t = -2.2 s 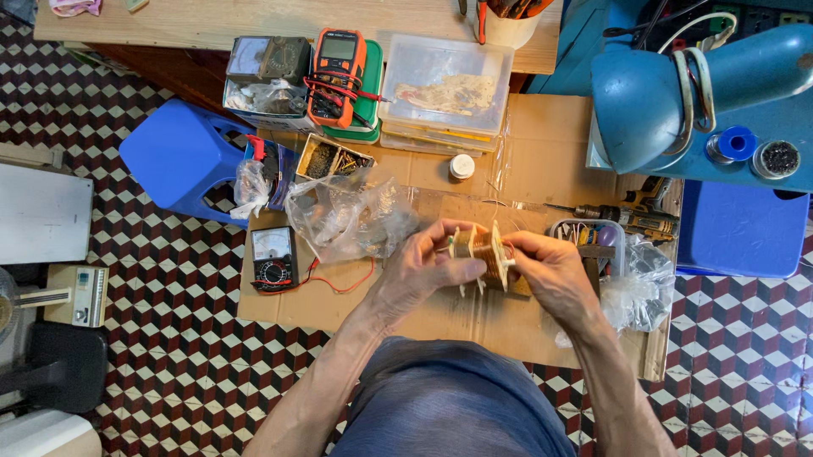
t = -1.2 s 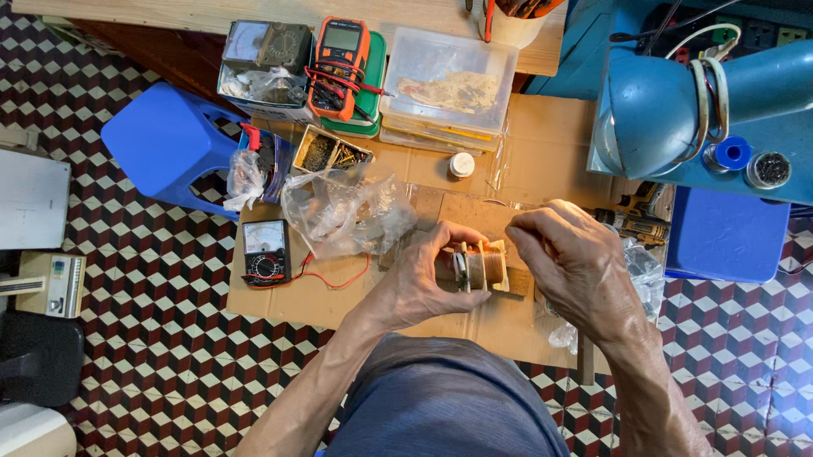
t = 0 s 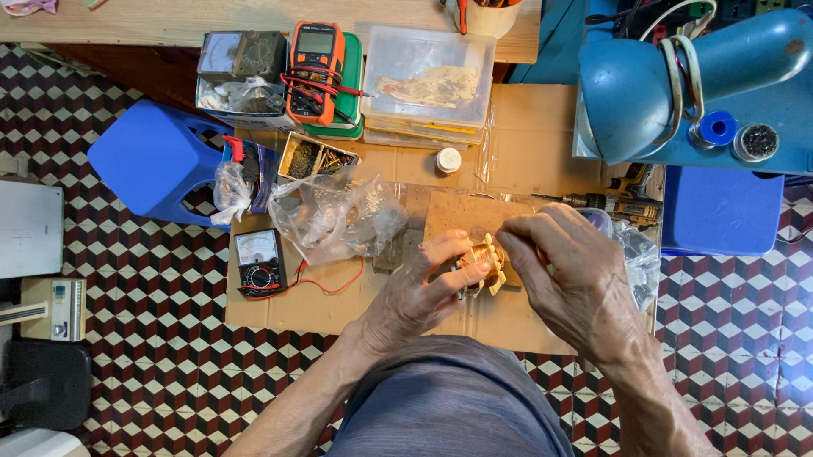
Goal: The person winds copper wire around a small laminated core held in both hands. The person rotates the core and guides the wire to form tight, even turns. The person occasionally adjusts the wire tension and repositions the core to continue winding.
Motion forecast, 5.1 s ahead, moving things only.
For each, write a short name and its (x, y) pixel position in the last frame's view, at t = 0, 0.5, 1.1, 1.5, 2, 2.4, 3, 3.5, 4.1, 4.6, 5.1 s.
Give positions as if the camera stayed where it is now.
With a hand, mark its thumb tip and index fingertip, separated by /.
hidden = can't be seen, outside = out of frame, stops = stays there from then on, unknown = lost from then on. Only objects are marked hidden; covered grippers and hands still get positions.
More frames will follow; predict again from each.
small transformer bobbin wound with copper wire: (479, 267) (471, 257) (477, 255) (481, 258) (472, 234) (465, 216) (467, 224) (481, 265) (468, 258) (469, 246) (462, 243)
left hand: (455, 292)/(483, 269) (459, 289)/(470, 252) (481, 282)/(465, 234) (479, 286)/(470, 241) (478, 266)/(457, 216) (467, 234)/(455, 197) (463, 228)/(463, 212) (471, 277)/(474, 242) (471, 270)/(461, 236) (470, 256)/(460, 230) (460, 241)/(456, 230)
right hand: (504, 242)/(510, 235) (502, 264)/(508, 252) (508, 284)/(514, 279) (517, 273)/(523, 268) (508, 285)/(511, 280) (503, 286)/(504, 280) (498, 278)/(497, 274) (495, 232)/(483, 224) (504, 257)/(507, 252) (496, 279)/(499, 272) (489, 289)/(492, 282)

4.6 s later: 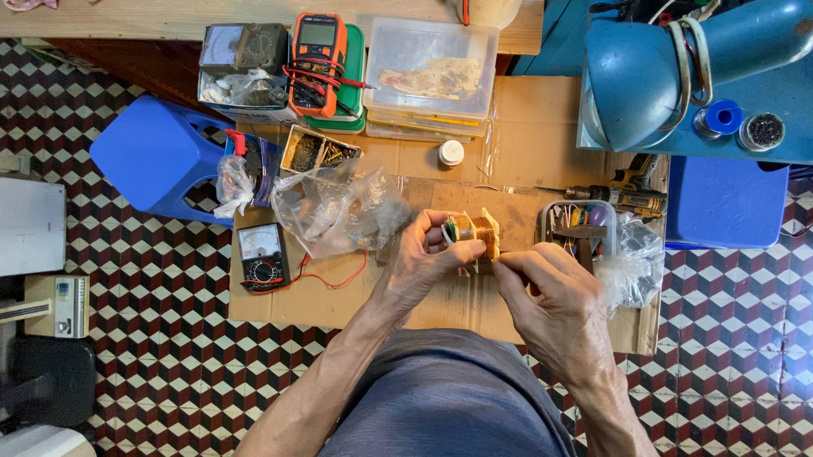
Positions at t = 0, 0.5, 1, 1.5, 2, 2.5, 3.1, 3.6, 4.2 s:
small transformer bobbin wound with copper wire: (473, 236) (466, 233) (465, 233) (463, 233) (461, 231) (461, 236) (459, 231) (455, 224) (475, 247)
left hand: (475, 246)/(463, 221) (464, 231)/(459, 221) (457, 231)/(450, 207) (455, 227)/(469, 231) (456, 225)/(464, 223) (451, 227)/(465, 229) (441, 214)/(456, 224) (432, 207)/(446, 213) (449, 231)/(481, 240)
right hand: (500, 268)/(503, 262) (494, 279)/(496, 272) (490, 277)/(490, 268) (488, 264)/(487, 254) (488, 265)/(485, 257) (484, 262)/(481, 252) (484, 266)/(479, 257) (497, 256)/(497, 248) (503, 254)/(493, 241)

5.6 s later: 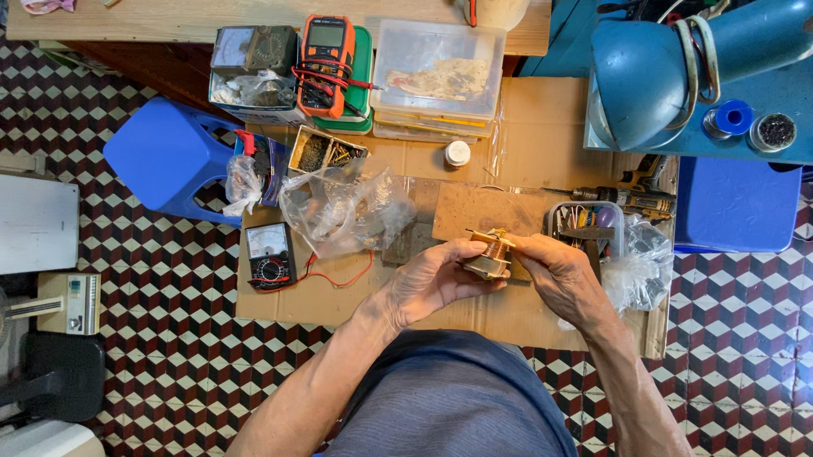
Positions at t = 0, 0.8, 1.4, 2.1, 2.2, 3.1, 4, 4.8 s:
small transformer bobbin wound with copper wire: (489, 254) (476, 244) (473, 237) (472, 244) (472, 246) (473, 269) (484, 292) (481, 254)
left hand: (473, 244)/(493, 250) (465, 233)/(478, 233) (466, 237)/(477, 230) (468, 248)/(477, 237) (466, 250)/(475, 239) (453, 258)/(482, 255) (468, 279)/(490, 276) (495, 272)/(472, 240)
right hand: (519, 256)/(507, 239) (530, 265)/(517, 250) (478, 255)/(484, 231) (474, 270)/(479, 237) (472, 273)/(476, 242) (507, 265)/(488, 245) (510, 279)/(495, 269) (507, 311)/(506, 296)

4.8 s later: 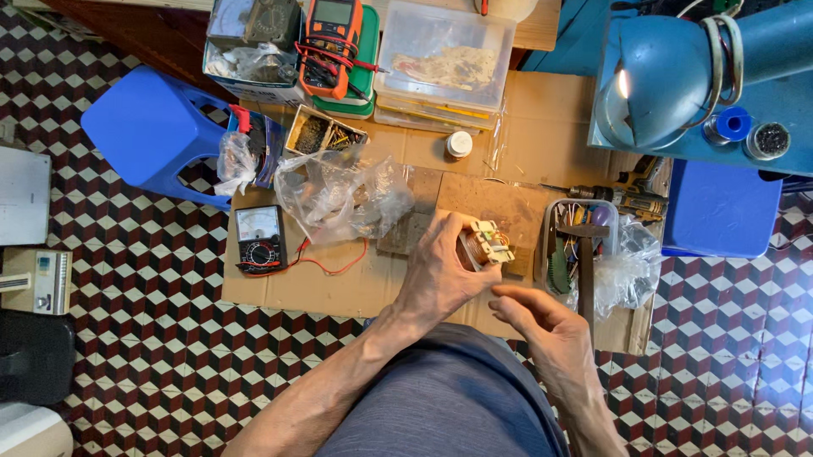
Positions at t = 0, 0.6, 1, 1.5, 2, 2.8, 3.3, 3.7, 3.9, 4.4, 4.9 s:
small transformer bobbin wound with copper wire: (483, 246) (493, 248) (498, 251) (502, 254) (457, 215) (482, 216) (503, 201) (498, 185) stops
left hand: (496, 265)/(474, 231) (500, 254)/(487, 233) (504, 254)/(494, 236) (515, 257)/(502, 244) (465, 220)/(455, 202) (478, 205)/(487, 203) (488, 208)/(502, 188) (502, 186)/(505, 166) (497, 180)/(492, 161) (491, 173)/(493, 177) (487, 172)/(490, 178)
right hand: (504, 304)/(502, 289) (507, 257)/(502, 235) (513, 254)/(514, 235) (508, 246)/(521, 233) (503, 223)/(484, 203) (523, 223)/(517, 220) (543, 226)/(537, 224) (549, 222)/(542, 220) (540, 220)/(534, 219) (528, 218)/(523, 219) (526, 221)/(521, 221)

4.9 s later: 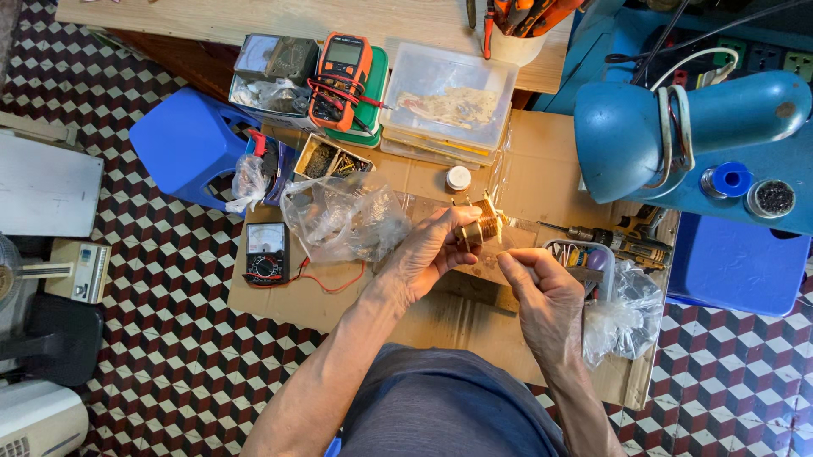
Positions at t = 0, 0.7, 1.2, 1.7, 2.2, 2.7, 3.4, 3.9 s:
small transformer bobbin wound with copper wire: (478, 225) (483, 227) (487, 230) (484, 238) (479, 281) (473, 278) (464, 247) (466, 252)
left hand: (469, 211)/(476, 216) (464, 207)/(477, 214) (467, 207)/(488, 214) (467, 219)/(485, 225) (477, 293)/(482, 244) (470, 298)/(475, 244) (461, 254)/(459, 223) (462, 257)/(462, 225)
right hand: (506, 261)/(503, 260) (513, 257)/(502, 253) (513, 256)/(503, 255) (511, 254)/(499, 250) (513, 222)/(512, 216) (496, 251)/(499, 243) (495, 297)/(491, 293) (489, 287)/(484, 285)

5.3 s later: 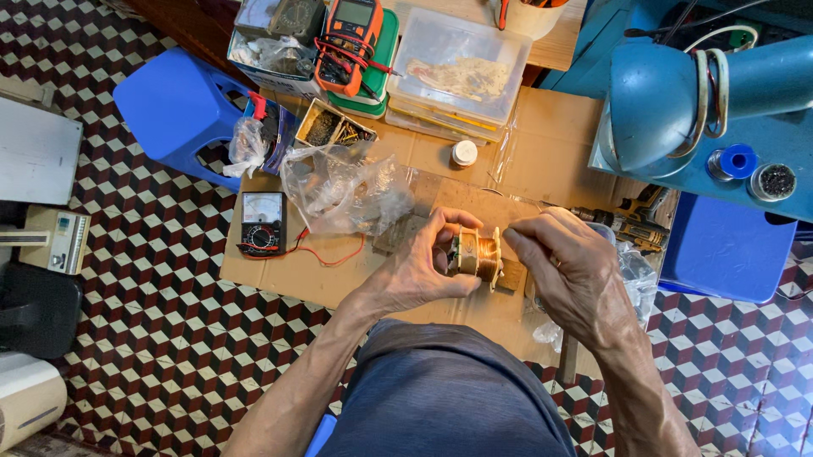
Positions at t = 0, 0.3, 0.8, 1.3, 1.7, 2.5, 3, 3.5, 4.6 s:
small transformer bobbin wound with copper wire: (476, 254) (471, 235) stops
left hand: (474, 288)/(477, 226) (472, 253)/(464, 205) (474, 232)/(471, 207) (471, 231)/(470, 211) (462, 225)/(472, 214) (461, 222)/(475, 223) (455, 218)/(477, 224) (449, 214)/(470, 227) (441, 215)/(473, 225)
right hand: (512, 238)/(516, 234) (502, 274)/(507, 268) (502, 276)/(503, 272) (503, 273)/(503, 270) (500, 269)/(499, 264) (498, 257)/(494, 251) (501, 257)/(495, 254) (499, 255)/(491, 252) (506, 245)/(504, 247)

